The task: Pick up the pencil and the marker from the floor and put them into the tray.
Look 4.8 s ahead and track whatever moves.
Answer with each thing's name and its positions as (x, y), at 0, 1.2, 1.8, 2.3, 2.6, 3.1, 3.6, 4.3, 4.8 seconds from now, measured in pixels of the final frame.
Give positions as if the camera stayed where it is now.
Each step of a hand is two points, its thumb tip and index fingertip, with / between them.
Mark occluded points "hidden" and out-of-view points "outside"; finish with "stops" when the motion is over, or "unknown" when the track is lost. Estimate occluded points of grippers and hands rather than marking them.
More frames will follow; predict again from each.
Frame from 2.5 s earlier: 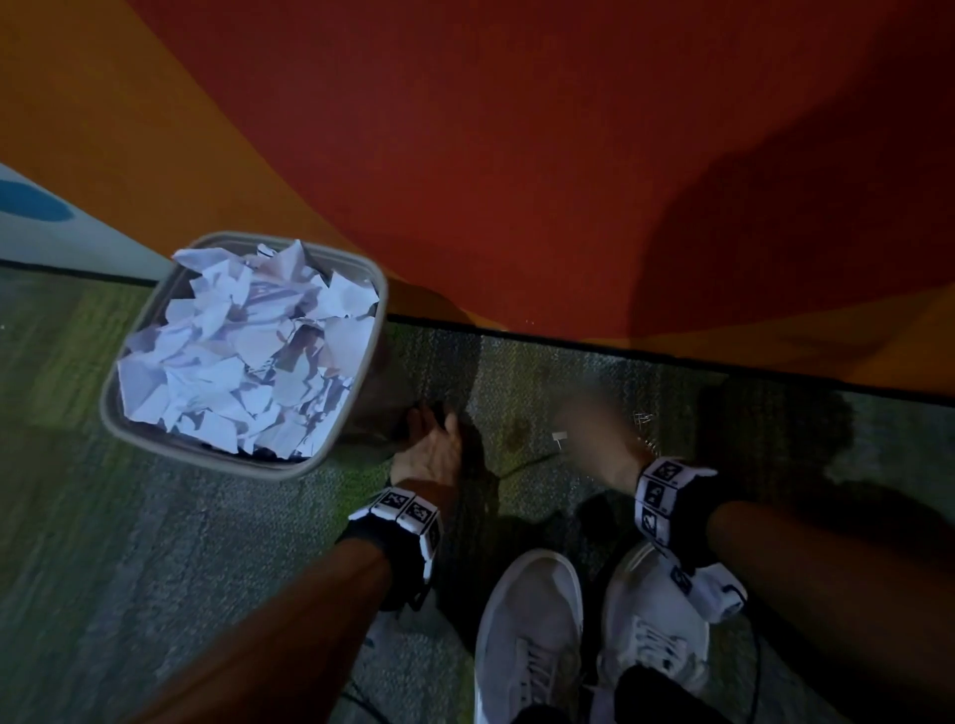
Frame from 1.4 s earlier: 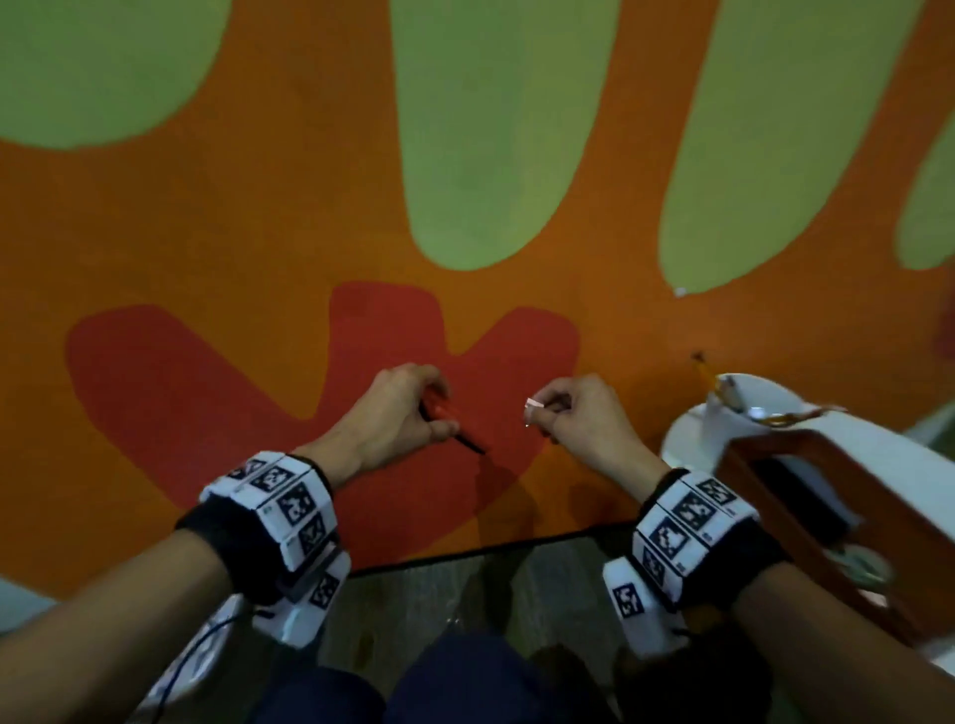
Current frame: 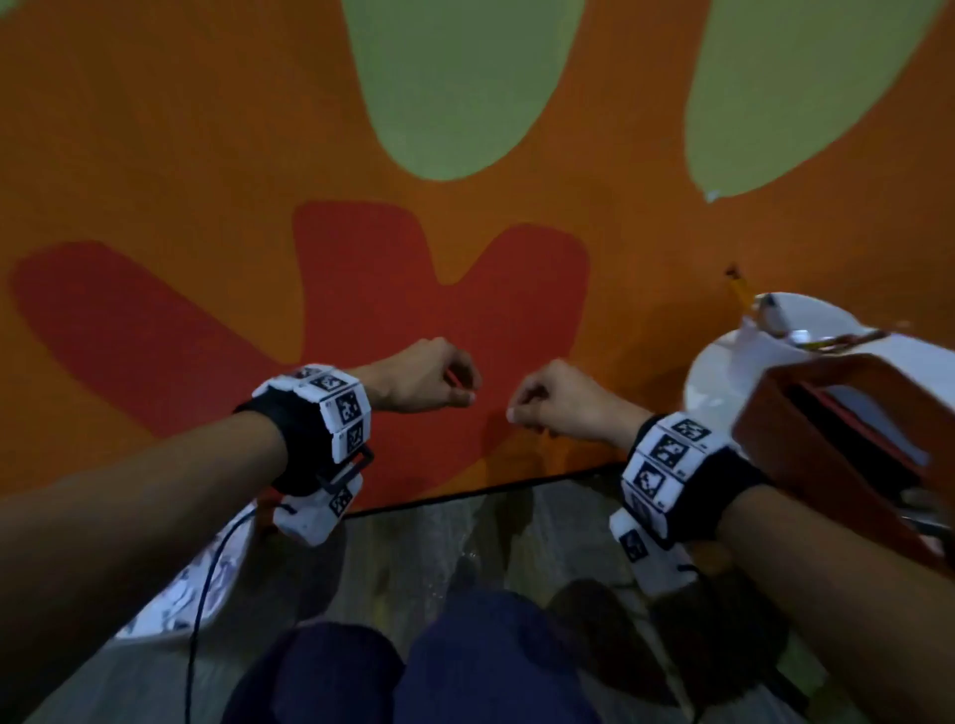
metal paper clip: hidden hidden (436, 597) (434, 583) (428, 516) (499, 386) (874, 340) hidden hidden
metal paper clip: hidden hidden (459, 553) (457, 552) (477, 515) (533, 409) (915, 350) hidden hidden
left hand: (472, 405)/(474, 398) (425, 594)/(429, 589) (433, 598)/(438, 590) (424, 577)/(428, 580) (426, 520)/(429, 524) (495, 380)/(500, 385) (860, 340)/(865, 348) (663, 343)/(659, 346) (412, 472)/(417, 475)
right hand: (505, 422)/(509, 430) (451, 594)/(444, 594) (461, 586)/(453, 584) (460, 581)/(453, 580) unknown

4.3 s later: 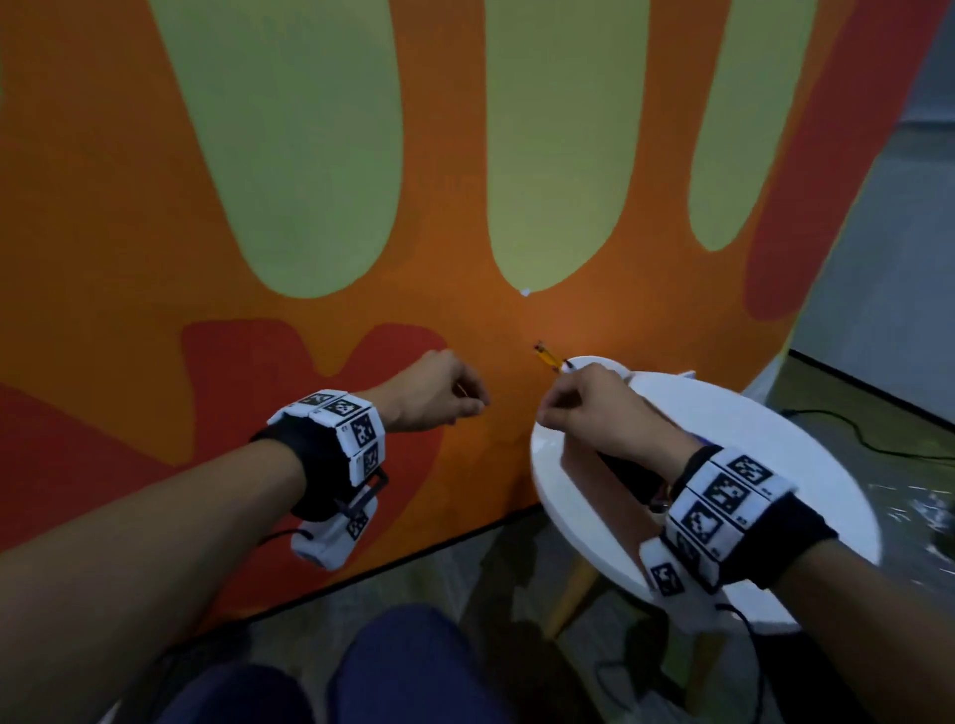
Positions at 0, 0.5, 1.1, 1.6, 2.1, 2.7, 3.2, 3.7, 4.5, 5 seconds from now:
metal paper clip: hidden hidden hidden hidden hidden (361, 599) (361, 503) (521, 407) hidden hidden
left hand: (478, 406)/(479, 408) (309, 549)/(314, 552) (358, 627)/(364, 611) (370, 625)/(374, 625) (367, 625)/(371, 625) (350, 607)/(360, 609) (355, 503)/(359, 505) (524, 409)/(516, 414) (487, 413)/(482, 417) (339, 507)/(337, 515)
right hand: (535, 418)/(535, 425) (373, 555)/(371, 568) (387, 637)/(388, 623) (390, 641)/(383, 635) (389, 641)/(387, 643) (406, 603)/(406, 611) (414, 509)/(412, 517) (578, 422)/(566, 437) (517, 436)/(523, 445) (378, 526)/(374, 537)

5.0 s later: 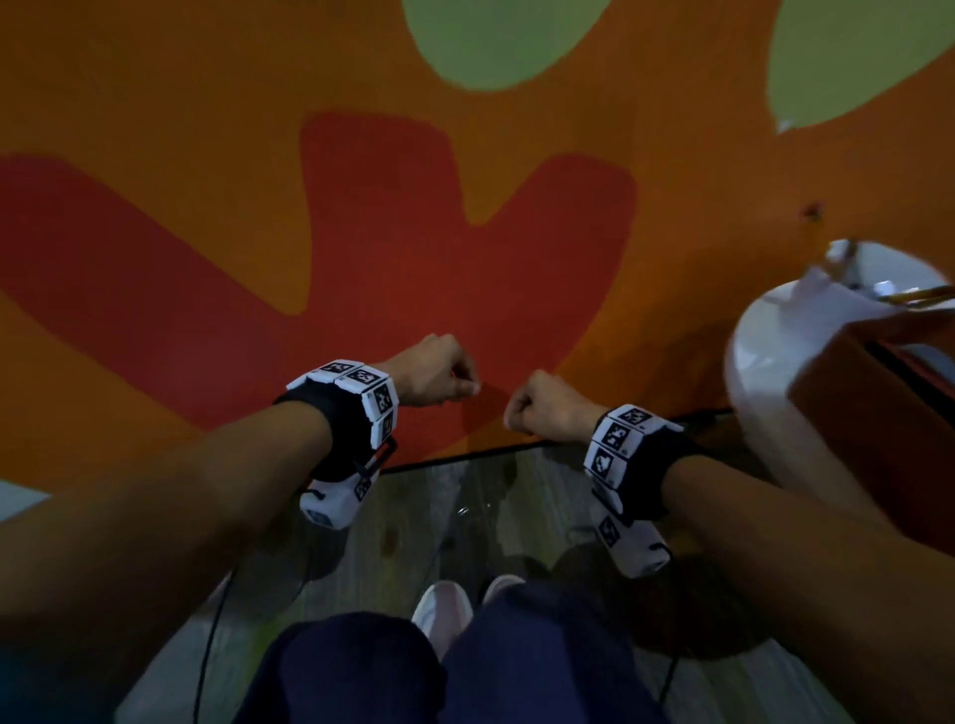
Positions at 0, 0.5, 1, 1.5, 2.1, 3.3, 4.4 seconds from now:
metal paper clip: hidden hidden (467, 509) (464, 506) (461, 502) (774, 308) hidden
left hand: (472, 393)/(469, 401) (450, 500)/(457, 505) (457, 509)/(462, 503) (453, 507)/(460, 501) (450, 511)/(456, 513) (774, 299)/(757, 311) (486, 413)/(490, 422)
right hand: (512, 421)/(507, 433) (496, 501)/(494, 506) (494, 519)/(495, 520) (494, 508)/(490, 505) (487, 509)/(489, 512) (874, 338)/(872, 347) (527, 410)/(527, 420)

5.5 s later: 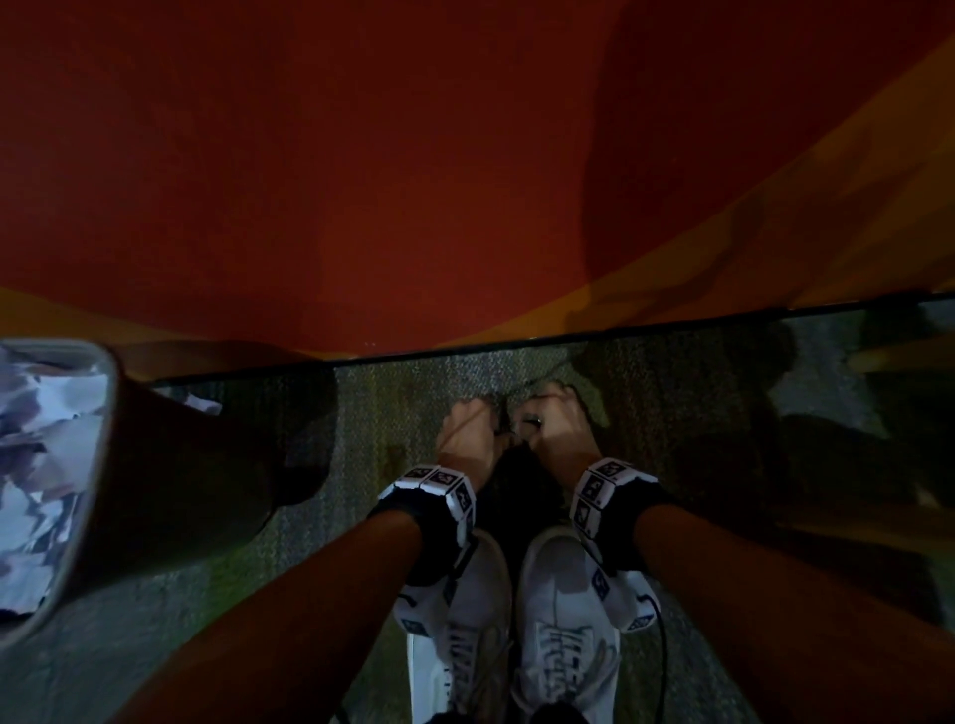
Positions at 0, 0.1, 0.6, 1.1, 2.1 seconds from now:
left hand: (509, 440)/(495, 438) (504, 438)/(495, 436) (487, 389)/(500, 395) (771, 168)/(802, 177) unknown
right hand: (537, 433)/(525, 442) (541, 433)/(526, 442) (625, 410)/(613, 412) outside unknown

